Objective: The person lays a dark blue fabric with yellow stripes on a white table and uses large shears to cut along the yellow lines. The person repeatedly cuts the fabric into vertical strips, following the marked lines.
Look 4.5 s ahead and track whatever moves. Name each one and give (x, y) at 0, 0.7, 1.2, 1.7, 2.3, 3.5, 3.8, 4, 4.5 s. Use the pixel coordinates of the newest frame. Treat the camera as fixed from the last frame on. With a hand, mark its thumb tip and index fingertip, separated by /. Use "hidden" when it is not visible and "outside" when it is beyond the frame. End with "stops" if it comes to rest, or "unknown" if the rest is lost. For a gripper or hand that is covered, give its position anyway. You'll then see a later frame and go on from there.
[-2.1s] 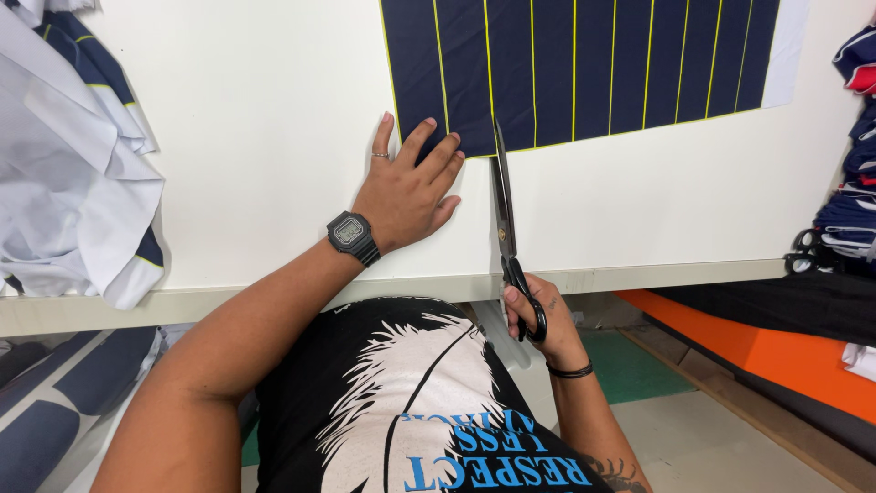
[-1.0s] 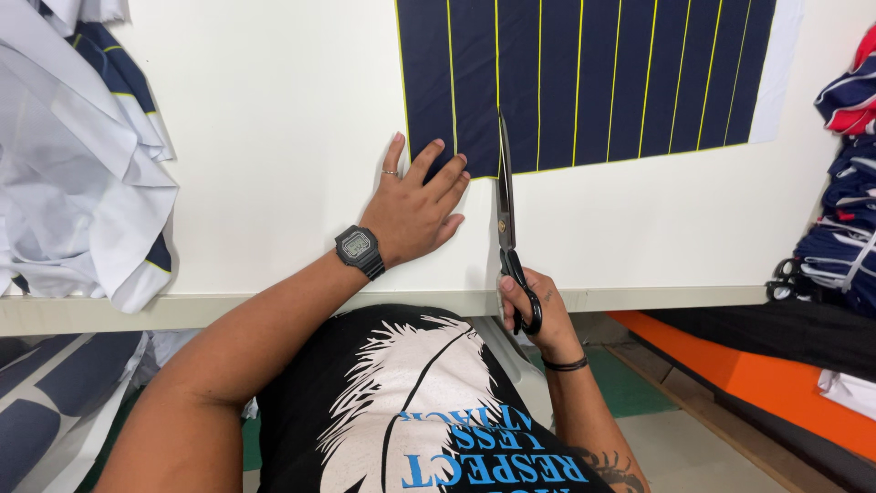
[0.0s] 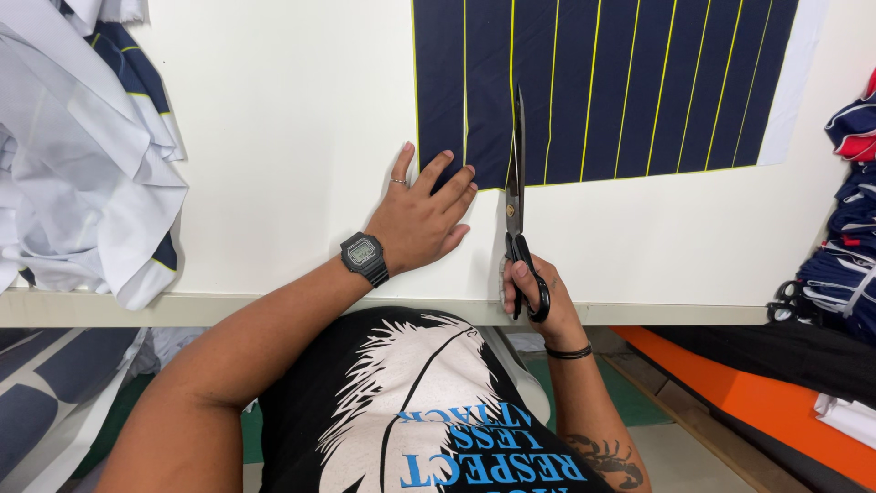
large black-handled shears: (515, 215) (515, 205) (517, 193) (515, 176) (515, 165) (515, 129) (514, 110) (514, 107) (509, 102)
left hand: (467, 227)/(470, 187) (486, 152)/(481, 113) (487, 152)/(480, 114) (486, 154)/(477, 117) (488, 153)/(480, 116) (488, 86)/(478, 50) (487, 89)/(477, 53) (487, 87)/(476, 51) (495, 36)/outside
right hand: (517, 260)/(507, 282) (521, 253)/(506, 274) (519, 238)/(508, 264) (520, 222)/(506, 249) (508, 211)/(505, 240) (521, 169)/(510, 206) (523, 148)/(509, 187) (515, 145)/(508, 183) (520, 138)/(506, 179)

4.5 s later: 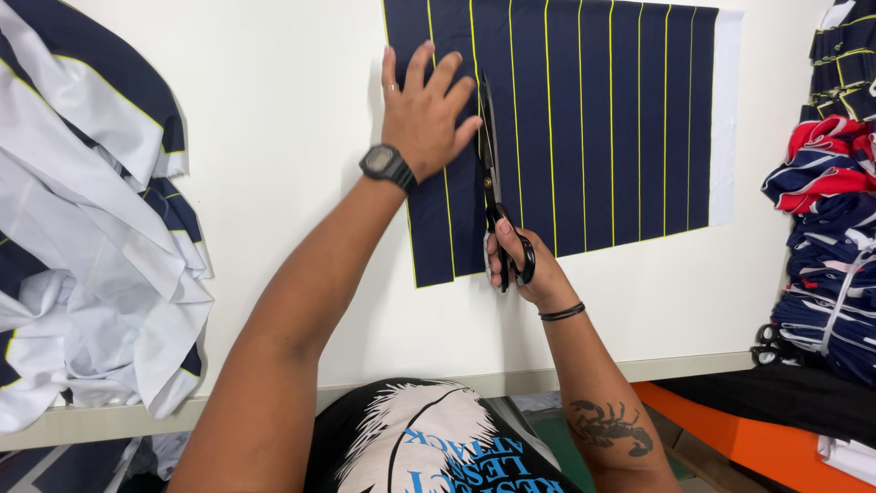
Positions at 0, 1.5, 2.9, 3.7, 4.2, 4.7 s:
large black-handled shears: (491, 185) (497, 155) (498, 108) (528, 241) (545, 364) (534, 315)
left hand: (476, 127)/(465, 94) (476, 128)/(466, 96) (478, 131)/(467, 99) (490, 129)/(483, 89) (478, 289)/(481, 261) (481, 280)/(485, 243)
right hand: (503, 217)/(492, 251) (496, 188)/(498, 219) (511, 129)/(497, 174) (532, 299)/(517, 308) (546, 401)/(525, 408) (538, 357)/(523, 367)

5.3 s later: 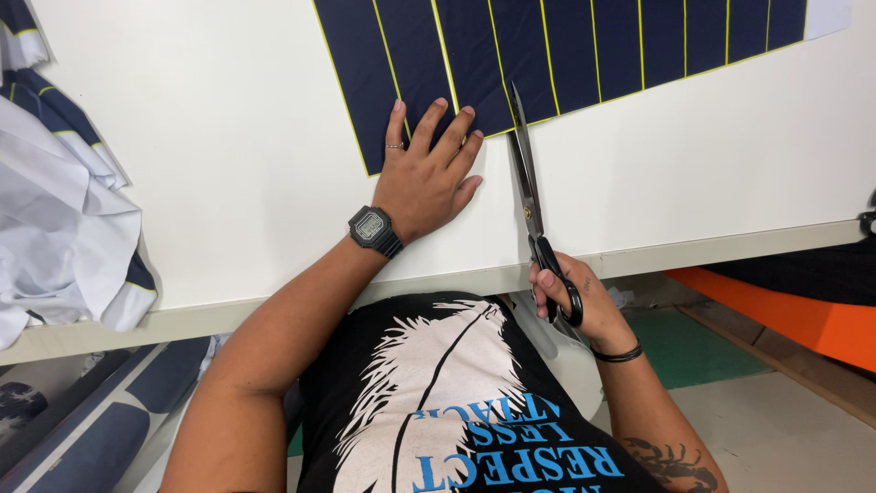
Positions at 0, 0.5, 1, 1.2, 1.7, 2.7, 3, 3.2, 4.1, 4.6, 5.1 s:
large black-handled shears: (532, 216) (531, 214) (526, 186) (527, 183) (521, 167) (521, 153) (522, 153) (524, 154) (515, 127) (514, 123) (508, 102)
right hand: (538, 269)/(532, 283) (530, 264)/(538, 286) (532, 238)/(529, 261) (528, 234)/(529, 259) (524, 218)/(525, 245) (520, 202)/(526, 233) (518, 204)/(524, 231) (518, 204)/(527, 230) (524, 174)/(521, 207) (516, 170)/(522, 203) (518, 148)/(515, 184)

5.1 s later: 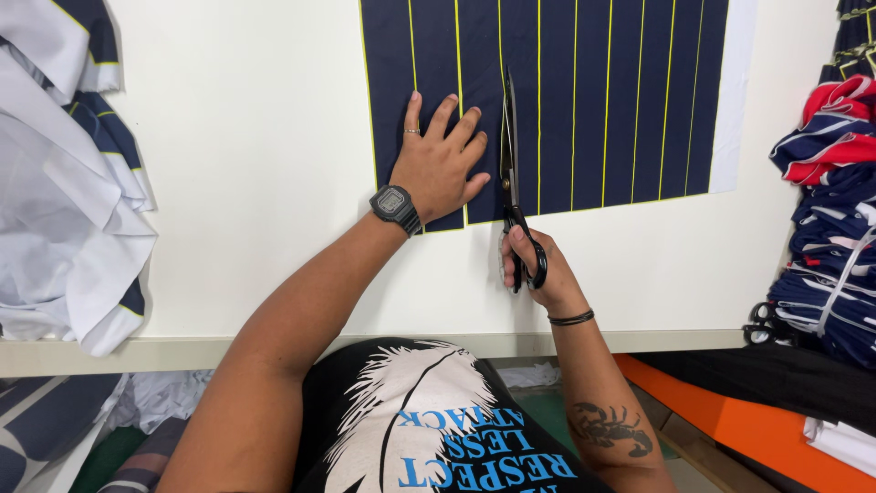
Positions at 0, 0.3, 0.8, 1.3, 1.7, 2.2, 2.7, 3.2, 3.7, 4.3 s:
large black-handled shears: (509, 186) (511, 177) (508, 178) (509, 156) (511, 154) (509, 133) (506, 130) (506, 102) (496, 109) (499, 81)
right hand: (515, 226)/(505, 254) (514, 216)/(508, 245) (517, 213)/(506, 244) (516, 193)/(508, 224) (514, 189)/(511, 222) (521, 164)/(508, 202) (505, 164)/(507, 197) (518, 128)/(506, 170) (502, 139)/(499, 177) (508, 107)/(498, 151)

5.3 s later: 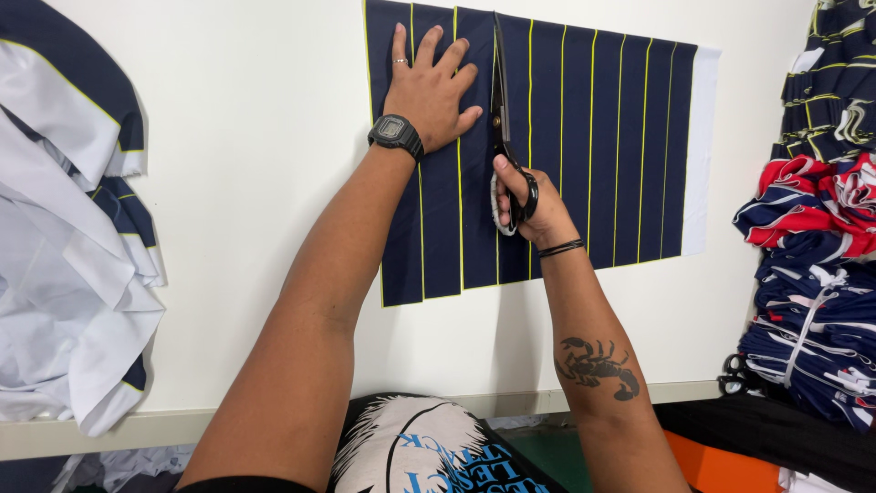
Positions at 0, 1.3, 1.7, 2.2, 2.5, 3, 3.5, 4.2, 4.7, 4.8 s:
large black-handled shears: (500, 126) (546, 369) (530, 337) (533, 325) (534, 322) (532, 314) (530, 299) (531, 277) (528, 273) (527, 271)
left hand: (476, 113)/(469, 74) (508, 222)/(501, 214) (495, 260)/(495, 248) (499, 259)/(498, 249) (500, 258)/(498, 246) (501, 257)/(500, 244) (501, 256)/(499, 242) stops
right hand: (500, 155)/(501, 190) (545, 413)/(527, 422) (536, 382)/(524, 396) (542, 369)/(526, 381) (541, 366)/(530, 382) (541, 360)/(528, 377) (538, 341)/(524, 358) (543, 322)/(522, 336) (530, 312)/(523, 333) (533, 311)/(522, 331)

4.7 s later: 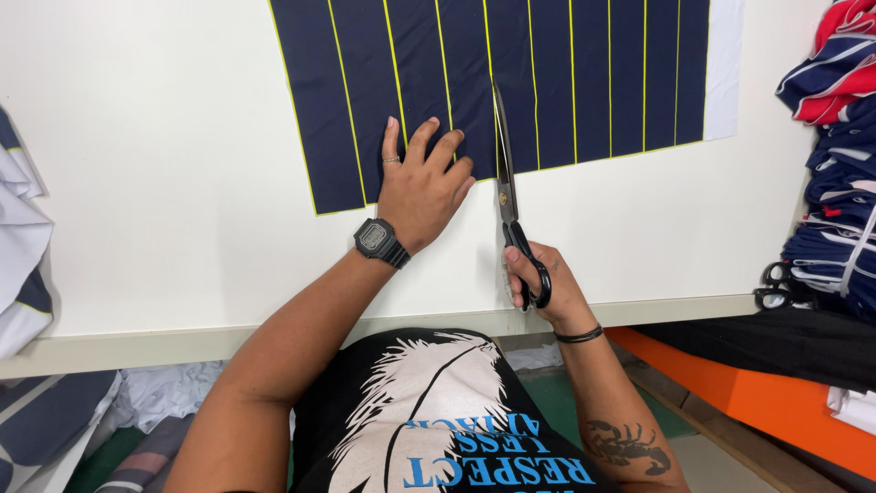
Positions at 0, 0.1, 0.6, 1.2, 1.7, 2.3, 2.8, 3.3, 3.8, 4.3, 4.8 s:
large black-handled shears: (508, 201) (506, 199) (498, 176) (499, 168) (496, 153) (497, 144) (496, 123) (495, 116) (492, 105) (489, 83) (487, 73)
left hand: (470, 181)/(465, 167) (473, 176)/(465, 162) (470, 139)/(460, 117) (472, 140)/(461, 119) (470, 141)/(459, 120) (474, 107)/(459, 60) (477, 103)/(460, 59) (476, 107)/(461, 64) (476, 113)/(459, 72) (463, 27)/outside (464, 25)/outside
right hand: (509, 245)/(510, 271) (512, 242)/(508, 269) (509, 218)/(500, 247) (509, 209)/(500, 241) (498, 190)/(499, 222) (509, 175)/(497, 212) (505, 160)/(499, 197) (506, 150)/(498, 189) (495, 139)/(497, 176) (500, 113)/(490, 158) (491, 106)/(494, 147)

